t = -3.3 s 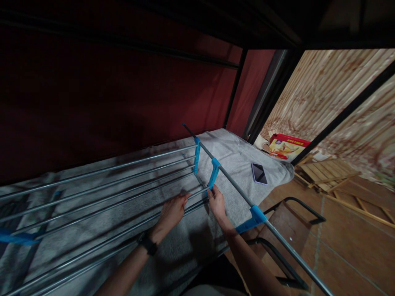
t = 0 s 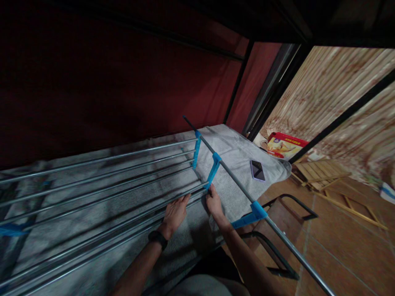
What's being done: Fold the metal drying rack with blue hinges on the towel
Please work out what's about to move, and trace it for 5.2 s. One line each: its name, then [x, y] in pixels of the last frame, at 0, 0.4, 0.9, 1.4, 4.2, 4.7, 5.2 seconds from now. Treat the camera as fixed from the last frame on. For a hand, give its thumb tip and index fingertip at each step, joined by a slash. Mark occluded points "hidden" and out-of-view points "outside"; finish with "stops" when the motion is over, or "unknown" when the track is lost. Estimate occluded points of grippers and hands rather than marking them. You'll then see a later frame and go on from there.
metal rack with blue brackets: [148, 196] [148, 195] [148, 196] [150, 194] [136, 199] [139, 198] [135, 198]
silver metal rod: hidden hidden hidden hidden [131, 247] [124, 242] [114, 235]
left hand: [181, 205]/[190, 195] [182, 204]/[190, 194] [183, 202]/[190, 194] [183, 203]/[190, 194] [108, 269]/[131, 244] unknown
right hand: [207, 196]/[207, 183] [207, 196]/[207, 183] [207, 196]/[207, 182] [206, 197]/[207, 184] [208, 193]/[207, 185] [210, 191]/[211, 182] [214, 176]/[214, 164]

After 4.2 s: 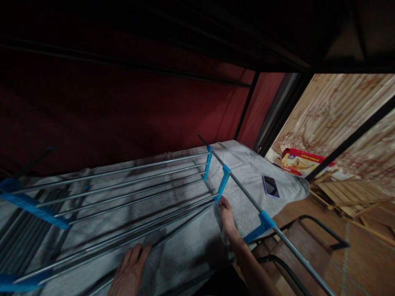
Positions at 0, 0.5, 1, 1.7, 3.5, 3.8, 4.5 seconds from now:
metal rack with blue brackets: [154, 206] [158, 204] [157, 202] [158, 200] [125, 212] stops
silver metal rod: [148, 251] [145, 243] [140, 232] [136, 219] [151, 207] [150, 211] [156, 212]
right hand: [220, 205]/[219, 198] [222, 203]/[223, 194] [226, 186]/[226, 175] [227, 184]/[227, 172] [125, 229]/[97, 234] [3, 281]/outside outside

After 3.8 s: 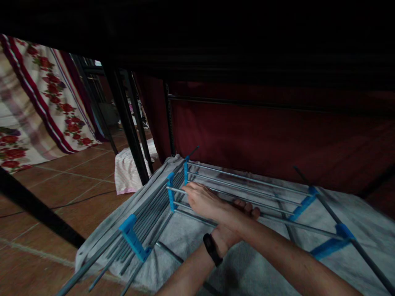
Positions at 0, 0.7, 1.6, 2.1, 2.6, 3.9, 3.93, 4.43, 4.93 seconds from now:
silver metal rod: [244, 210] [242, 213] [244, 215] [245, 212] [244, 209] [249, 210] stops
left hand: [254, 226]/[256, 214] [235, 249]/[243, 240] [163, 187]/[165, 182] [162, 187]/[166, 180] [169, 185]/[166, 181] [169, 182]/[168, 183] [169, 183]/[168, 184] [170, 185]/[170, 187] [172, 185]/[170, 189]
right hand: [190, 196]/[181, 195] [173, 200]/[172, 193] [171, 192]/[166, 192] [170, 188]/[166, 189] [175, 186]/[173, 186] [176, 187]/[174, 189] [176, 186]/[174, 189] [178, 188]/[176, 190] [179, 189]/[178, 190]

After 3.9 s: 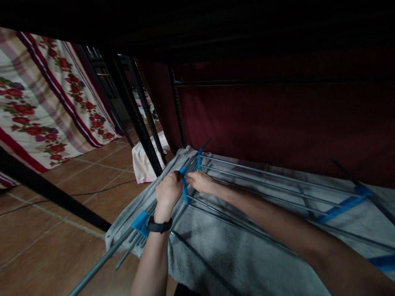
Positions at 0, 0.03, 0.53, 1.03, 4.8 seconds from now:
metal rack with blue brackets: [253, 194] [253, 194] [256, 195] [256, 198] [263, 205]
left hand: [179, 177]/[179, 177] [179, 177]/[179, 178] [181, 180]/[181, 181] [182, 180]/[182, 183] [196, 201]/[184, 187]
right hand: [187, 181]/[185, 183] [187, 181]/[185, 183] [189, 183]/[187, 184] [190, 183]/[189, 184] [388, 268]/outside

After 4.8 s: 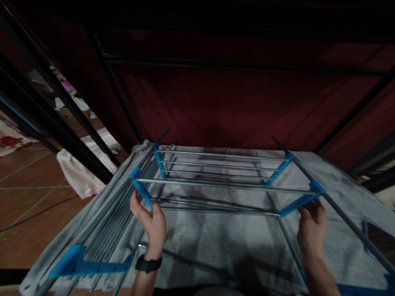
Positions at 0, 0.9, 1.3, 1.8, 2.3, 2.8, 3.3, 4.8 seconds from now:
metal rack with blue brackets: [222, 187] [214, 180] [219, 182] [222, 181] [221, 181] [223, 181] [224, 181] [208, 184]
silver metal rod: [215, 206] [215, 206] [221, 203] [224, 203] [230, 199] [234, 198] [236, 199] [218, 199]
left hand: [156, 202]/[137, 191] [241, 211]/[250, 206] [244, 209]/[254, 207] [245, 208]/[256, 204] [286, 211]/[284, 205] [284, 208]/[284, 208] [283, 207]/[283, 209] [278, 223]/[284, 217]
right hand: [301, 207]/[311, 195] [281, 218]/[282, 210] [281, 215]/[281, 206] [282, 208]/[280, 203] [284, 212]/[281, 203] [283, 208]/[280, 205] [283, 210]/[279, 205] [278, 218]/[275, 211]

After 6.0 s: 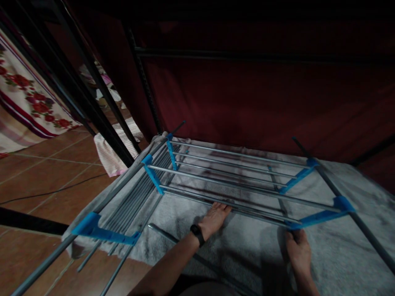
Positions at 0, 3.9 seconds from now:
left hand: [224, 214]/[235, 209] [161, 200]/[155, 191]

